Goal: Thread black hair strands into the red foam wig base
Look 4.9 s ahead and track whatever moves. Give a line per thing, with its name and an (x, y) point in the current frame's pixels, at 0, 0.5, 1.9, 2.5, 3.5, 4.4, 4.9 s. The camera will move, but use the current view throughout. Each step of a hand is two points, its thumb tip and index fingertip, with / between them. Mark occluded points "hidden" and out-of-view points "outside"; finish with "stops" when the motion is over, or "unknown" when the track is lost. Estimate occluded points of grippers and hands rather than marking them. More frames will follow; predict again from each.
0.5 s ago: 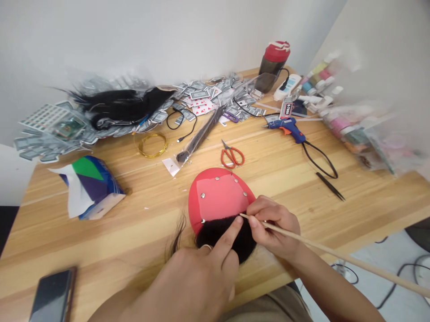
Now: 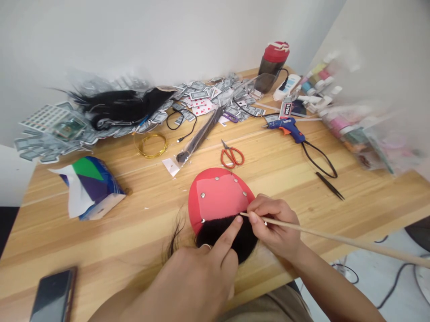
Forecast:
long wooden hook needle: (335, 239) (339, 230) (311, 192) (305, 188) (332, 229) (322, 213) (313, 204)
small bundle of black hair strands: hidden (175, 243) hidden hidden hidden (211, 211) (210, 209)
right hand: (248, 212)/(252, 223) (249, 211)/(254, 218) (259, 202)/(254, 211) (258, 197)/(256, 207) (258, 212)/(258, 216) (251, 207)/(252, 216) (252, 204)/(254, 215)

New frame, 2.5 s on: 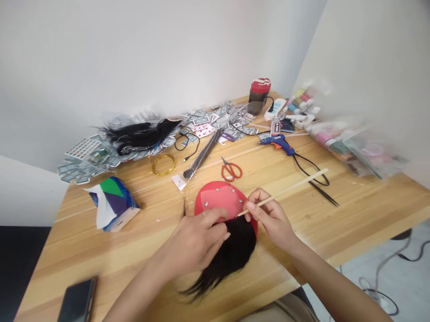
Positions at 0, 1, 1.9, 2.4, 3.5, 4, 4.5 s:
long wooden hook needle: (283, 192) (303, 222) (295, 211) (288, 204) (294, 202) (293, 201) (314, 198)
small bundle of black hair strands: hidden hidden (213, 215) (212, 214) (204, 221) (168, 239) (126, 211)
left hand: (223, 233)/(221, 243) (223, 220)/(232, 228) (216, 209)/(224, 218) (215, 207)/(222, 218) (220, 214)/(228, 223) (173, 237)/(167, 254) (127, 212)/(134, 208)
right hand: (247, 201)/(249, 212) (249, 214)/(251, 218) (243, 210)/(246, 218) (243, 207)/(247, 218) (247, 203)/(254, 218) (246, 201)/(254, 217) (258, 189)/(264, 199)

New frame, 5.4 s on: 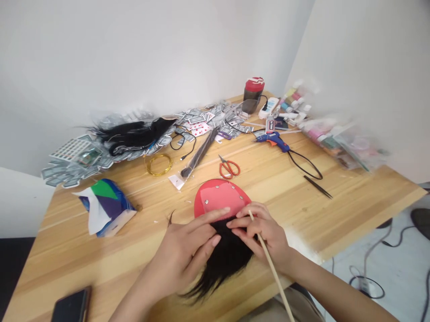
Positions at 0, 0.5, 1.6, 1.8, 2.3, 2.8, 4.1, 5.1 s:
long wooden hook needle: (272, 267) (298, 273) (324, 245) (324, 249) (326, 249) (326, 249) (313, 213) (293, 191)
small bundle of black hair strands: (171, 220) (183, 236) (183, 237) (180, 239) (181, 239) (184, 240) (177, 241) (181, 231)
left hand: (215, 236)/(218, 249) (224, 250)/(225, 257) (220, 250)/(222, 263) (218, 253)/(223, 264) (217, 253)/(223, 263) (217, 255)/(222, 265) (218, 251)/(220, 262) (230, 214)/(225, 227)
right hand: (235, 226)/(246, 243) (266, 233)/(271, 250) (247, 217)/(250, 222) (247, 217)/(249, 223) (247, 216)/(250, 223) (246, 216)/(248, 223) (244, 214)/(251, 217) (244, 206)/(249, 211)

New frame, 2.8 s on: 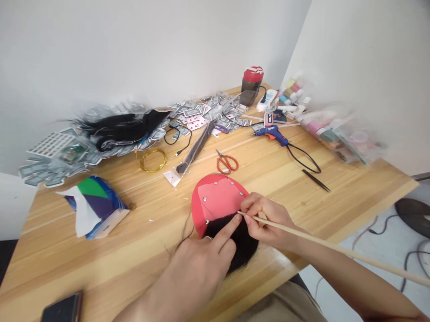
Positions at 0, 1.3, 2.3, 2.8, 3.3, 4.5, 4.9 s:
long wooden hook needle: (334, 247) (318, 209) (297, 187) (295, 185) (290, 183) (302, 200) (300, 194)
small bundle of black hair strands: (181, 241) (173, 241) (177, 231) (179, 226) (161, 229) (214, 219) (216, 218)
left hand: (217, 254)/(222, 264) (218, 251)/(220, 262) (230, 212)/(224, 225) (225, 219)/(225, 222) (215, 224)/(213, 237) (217, 214)/(223, 226) (220, 212)/(222, 225)
right hand: (246, 214)/(250, 221) (245, 211)/(253, 215) (245, 203)/(250, 208) (246, 204)/(251, 207) (244, 202)/(251, 205) (246, 208)/(251, 209) (244, 205)/(250, 209)

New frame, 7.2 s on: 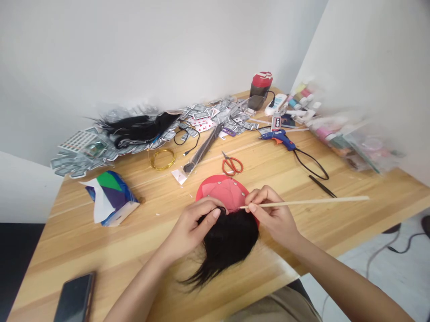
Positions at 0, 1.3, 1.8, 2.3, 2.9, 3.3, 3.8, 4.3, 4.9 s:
long wooden hook needle: (304, 202) (302, 201) (299, 197) (291, 190) (291, 186) (294, 185) (293, 183) (294, 182) (299, 177)
small bundle of black hair strands: (217, 211) (212, 208) (214, 210) (211, 207) (214, 209) (214, 209) (208, 206) (148, 180) (189, 214)
left hand: (221, 210)/(231, 218) (216, 203)/(220, 215) (216, 206)/(218, 219) (215, 203)/(216, 215) (216, 205)/(218, 218) (216, 206)/(217, 220) (212, 203)/(217, 213) (152, 174)/(158, 180) (231, 229)/(229, 234)
right hand: (249, 202)/(255, 209) (242, 205)/(249, 211) (242, 204)/(250, 210) (240, 204)/(247, 209) (241, 200)/(252, 208) (243, 199)/(253, 208) (241, 198)/(255, 206) (242, 198)/(255, 205) (244, 191)/(258, 200)

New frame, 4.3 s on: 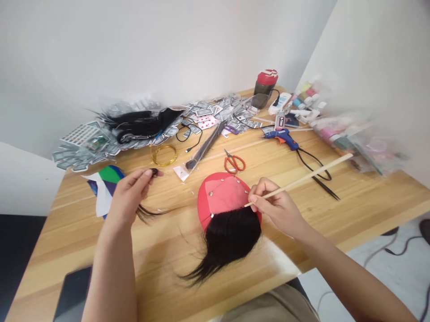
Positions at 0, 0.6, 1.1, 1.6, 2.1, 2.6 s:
long wooden hook needle: (299, 181) (305, 175) (313, 172) (327, 170) (339, 169) (399, 151)
small bundle of black hair strands: (150, 175) (192, 210) (176, 237) (188, 216) (201, 196) (253, 176)
left hand: (155, 170)/(160, 175) (234, 226)/(231, 230) (217, 257)/(222, 267) unknown
right hand: (246, 195)/(258, 202) (248, 189)/(261, 198) (252, 183)/(266, 192) (258, 180)/(272, 190) (265, 173)/(278, 183) (292, 156)/(301, 164)

